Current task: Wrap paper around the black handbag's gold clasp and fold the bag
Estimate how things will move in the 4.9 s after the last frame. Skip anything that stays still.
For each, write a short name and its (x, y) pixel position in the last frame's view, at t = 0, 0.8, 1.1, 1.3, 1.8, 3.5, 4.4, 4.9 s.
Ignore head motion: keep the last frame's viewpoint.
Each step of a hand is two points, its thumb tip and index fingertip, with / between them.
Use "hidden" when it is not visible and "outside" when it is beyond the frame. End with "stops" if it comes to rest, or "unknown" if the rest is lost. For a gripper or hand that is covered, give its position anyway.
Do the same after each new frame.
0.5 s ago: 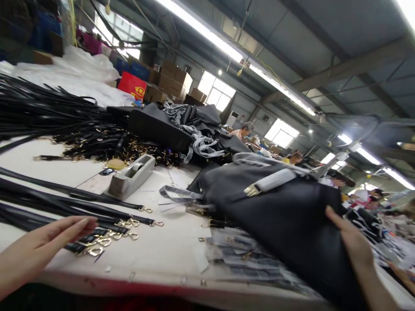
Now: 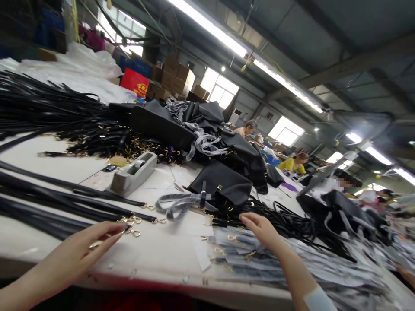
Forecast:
black handbag with gold clasp: (222, 186) (224, 186) (225, 188) (223, 185) (225, 187) hidden (180, 271) (182, 247)
left hand: (126, 234)/(129, 229) (131, 233)/(131, 238) (130, 236)/(130, 239) (128, 239)/(129, 241) (129, 240)/(129, 241) (94, 200)/(127, 203) (160, 275)/(175, 241) (150, 283)/(172, 244)
right hand: (246, 216)/(243, 216) (226, 202)/(238, 200) (230, 200)/(234, 201) (234, 196)/(235, 198) (259, 162)/(257, 160) unknown

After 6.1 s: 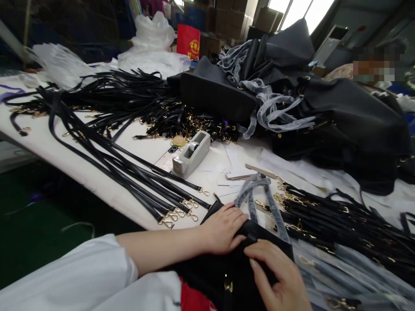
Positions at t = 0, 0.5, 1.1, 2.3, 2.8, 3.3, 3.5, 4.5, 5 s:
black handbag with gold clasp: (237, 263) (239, 269) (242, 274) (227, 298) (231, 306) (211, 296) (216, 270) (216, 254) (218, 247)
white paper sleeve: hidden hidden hidden hidden hidden (256, 209) (257, 207) (202, 221) (185, 221)
left hand: (246, 239)/(250, 217) (218, 303)/(218, 281) (214, 248)/(222, 233) (201, 243)/(211, 214) (196, 238)/(203, 211) (198, 261)/(208, 233) (205, 249)/(217, 219) (209, 218)/(204, 221) (192, 214)/(189, 215)
right hand: (256, 258)/(249, 255) (299, 237)/(301, 229) (262, 240)/(259, 231) (251, 286)/(273, 244) (281, 289)/(269, 274) (258, 224)/(257, 219) (262, 217)/(264, 219) (214, 263)/(222, 277) (204, 258)/(209, 264)

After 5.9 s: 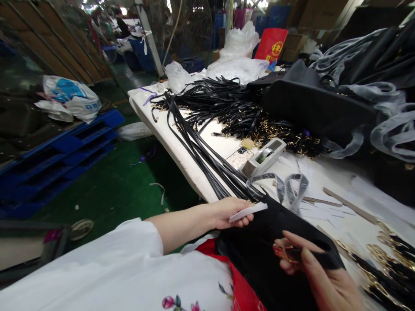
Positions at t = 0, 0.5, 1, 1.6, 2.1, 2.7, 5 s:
black handbag with gold clasp: (272, 255) (277, 258) (278, 260) (280, 266) (281, 263) (284, 265) (290, 279)
white paper sleeve: (248, 212) (256, 221) (255, 223) (260, 235) (260, 237) (263, 241) (293, 254)
left hand: (258, 208)/(256, 213) (260, 217)/(259, 218) (264, 221)/(260, 221) (272, 235)/(267, 233) (273, 237)/(271, 232) (283, 243)/(276, 232) (253, 215)/(245, 211)
right hand: (302, 251)/(287, 233) (340, 236)/(320, 225) (328, 238)/(313, 226) (307, 239)/(297, 238) (293, 238)/(286, 238) (297, 233)/(297, 252) unknown

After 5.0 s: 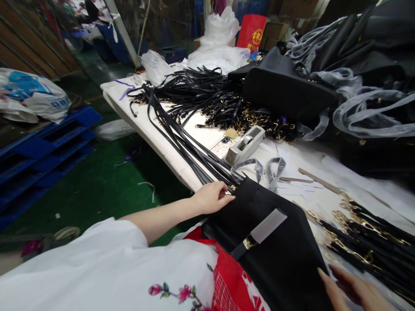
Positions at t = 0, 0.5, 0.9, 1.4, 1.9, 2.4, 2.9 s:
black handbag with gold clasp: (266, 246) (252, 256) (255, 246) (273, 259) (269, 242) (251, 224) (257, 217)
white paper sleeve: (268, 225) (320, 249) hidden hidden hidden hidden hidden
left hand: (235, 198)/(228, 195) (297, 232)/(270, 231) (366, 258)/(347, 246) (303, 310)/(319, 283) (281, 297)/(302, 281) (272, 232)/(274, 205) (266, 224)/(277, 204)

